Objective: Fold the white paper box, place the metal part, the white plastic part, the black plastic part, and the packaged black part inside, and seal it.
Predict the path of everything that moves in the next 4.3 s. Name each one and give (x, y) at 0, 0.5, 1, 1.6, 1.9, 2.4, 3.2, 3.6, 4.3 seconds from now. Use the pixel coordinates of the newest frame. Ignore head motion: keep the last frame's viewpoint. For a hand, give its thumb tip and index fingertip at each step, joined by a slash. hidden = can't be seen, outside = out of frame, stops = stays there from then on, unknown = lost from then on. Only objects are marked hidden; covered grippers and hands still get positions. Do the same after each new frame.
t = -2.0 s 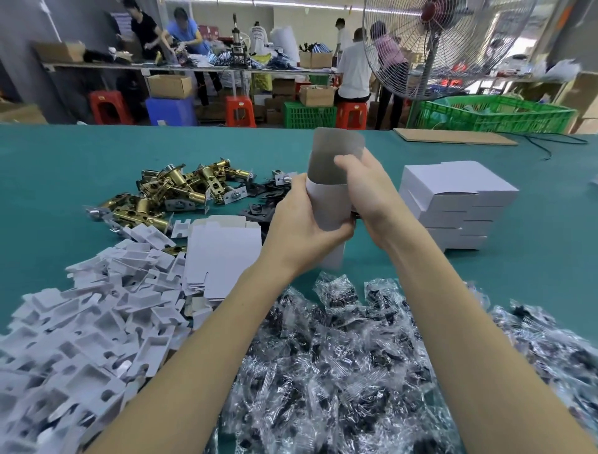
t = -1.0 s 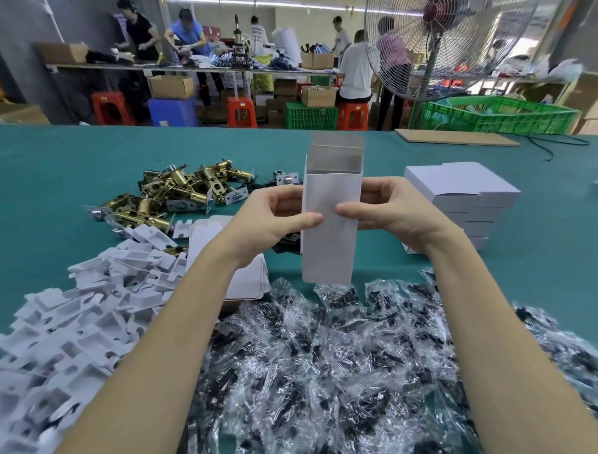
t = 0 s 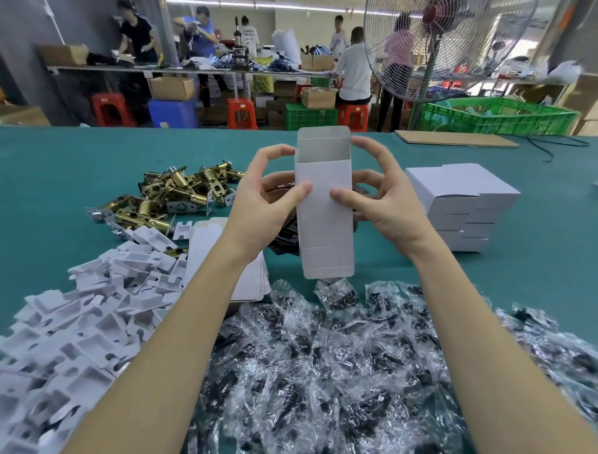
white paper box: (325, 206) (327, 216) (327, 218) (325, 223) (329, 226) (337, 227) (357, 231) (356, 234) (372, 229)
left hand: (310, 183)/(298, 155) (308, 180)/(306, 175) (306, 177)/(298, 144) (297, 169)/(305, 149) (308, 153)/(314, 167) (310, 172)/(316, 163) (315, 173)/(318, 171) (313, 180)/(315, 182) (328, 192)/(338, 172)
right hand: (332, 188)/(349, 143) (332, 187)/(337, 167) (332, 192)/(337, 174) (326, 195)/(331, 176) (328, 199)/(332, 177) (329, 187)/(335, 164) (337, 173)/(340, 167) (340, 169)/(338, 174) (362, 161)/(350, 169)

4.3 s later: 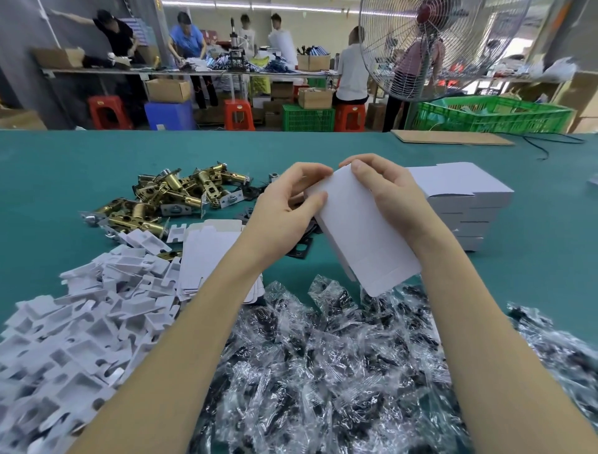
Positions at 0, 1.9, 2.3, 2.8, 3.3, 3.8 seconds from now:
white paper box: (364, 229) hidden hidden hidden (322, 229) (321, 234)
brass metal latch: hidden hidden hidden (210, 138) (321, 154) (316, 189)
right hand: (353, 162)/(342, 170) (193, 193)/(189, 177) (195, 212)/(202, 212) (220, 162)/(210, 135) (316, 167)/(309, 159) (315, 196)/(317, 191)

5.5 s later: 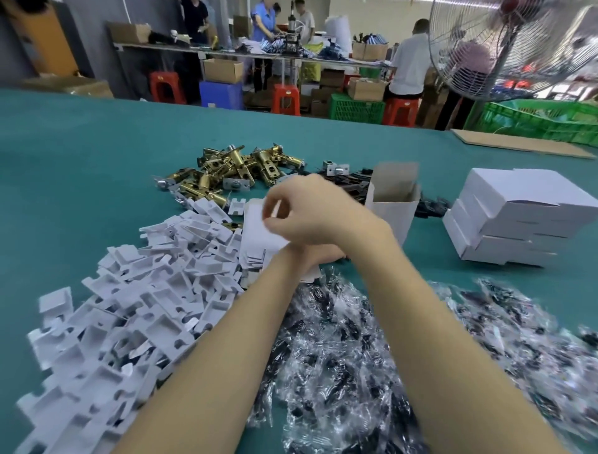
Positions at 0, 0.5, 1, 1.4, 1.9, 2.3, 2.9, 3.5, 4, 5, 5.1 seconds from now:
white paper box: hidden hidden (383, 233) (390, 223) (389, 223) (387, 221) (343, 175) (368, 181) (370, 204) (397, 227) (399, 229)
white plastic part: hidden hidden (294, 170) (411, 188) hidden hidden hidden hidden hidden hidden hidden
black plastic plate: hidden hidden hidden hidden hidden hidden (388, 221) (397, 235) (415, 211) (408, 182) (407, 187)
right hand: (277, 215)/(277, 226) (222, 249)/(216, 246) (296, 162)/(292, 160) (428, 176)/(422, 180) (417, 196)/(400, 202) (422, 180)/(399, 184) (395, 236)/(392, 214) (399, 235)/(407, 226) (417, 207)/(409, 204) (414, 172)/(405, 177) (412, 182)/(406, 190)

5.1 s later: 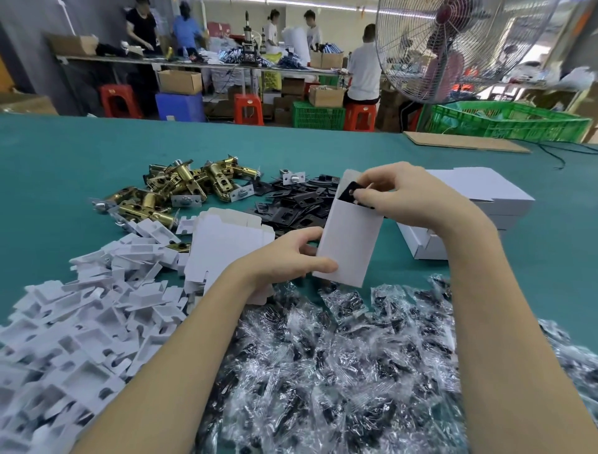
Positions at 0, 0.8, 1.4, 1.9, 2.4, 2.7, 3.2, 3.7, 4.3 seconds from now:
white paper box: (349, 236) (349, 239) (339, 224) (334, 232) (331, 234) (329, 233) (330, 233) (321, 229) (322, 237)
black part in clear bag: hidden hidden (350, 306) (352, 305) (352, 186) (336, 212) hidden hidden hidden
left hand: (334, 263)/(342, 236) (332, 267)/(340, 243) (325, 258)/(322, 238) (317, 263)/(328, 231) (326, 259)/(329, 229) (325, 257)/(330, 230) (327, 257)/(329, 228) (319, 226)/(321, 212) (314, 208)/(317, 206)
right hand: (355, 189)/(350, 196) (340, 200)/(349, 217) (370, 176)/(370, 197) (338, 307)/(358, 299) (364, 181)/(361, 180) (352, 203)/(335, 202) (361, 193)/(331, 200) (343, 190)/(334, 200) (337, 212)/(334, 212)

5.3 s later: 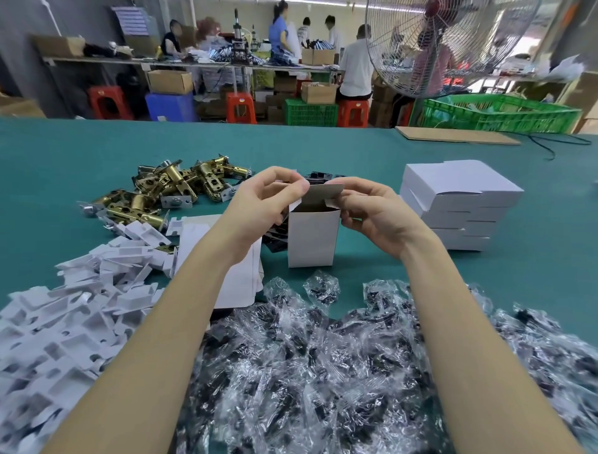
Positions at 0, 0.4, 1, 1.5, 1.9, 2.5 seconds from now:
left hand: (305, 183)/(305, 188) (298, 198)/(303, 192) (290, 201)/(310, 195) (299, 200)/(308, 195) (297, 203)/(303, 200) (312, 211)/(320, 201)
right hand: (334, 205)/(323, 190) (330, 201)/(323, 195) (330, 203)/(321, 196) (330, 201)/(321, 194) (331, 204)/(322, 195) (331, 215)/(321, 202)

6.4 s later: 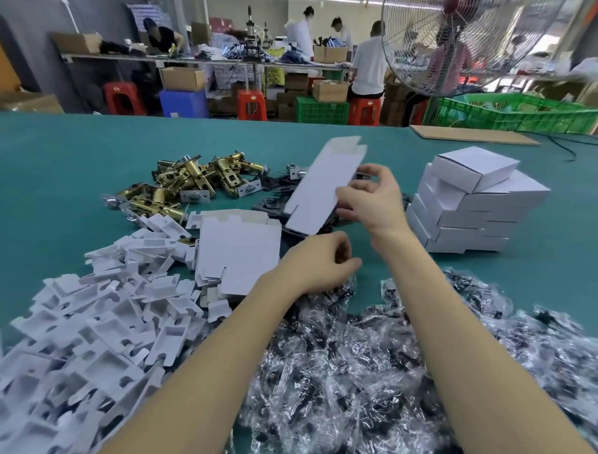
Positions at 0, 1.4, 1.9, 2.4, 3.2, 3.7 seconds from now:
white paper box: (324, 185) (349, 182) (353, 183) (354, 187) (343, 191) (343, 209)
left hand: (360, 258)/(348, 260) (369, 221)/(313, 150) (375, 228)/(326, 155) (369, 222)/(332, 166) (382, 203)/(327, 186) (332, 198)/(335, 186)
right hand: (341, 194)/(351, 172) (364, 178)/(375, 191) (368, 184)/(363, 185) (358, 195)/(361, 194) (345, 195)/(356, 178) (364, 192)/(364, 153)

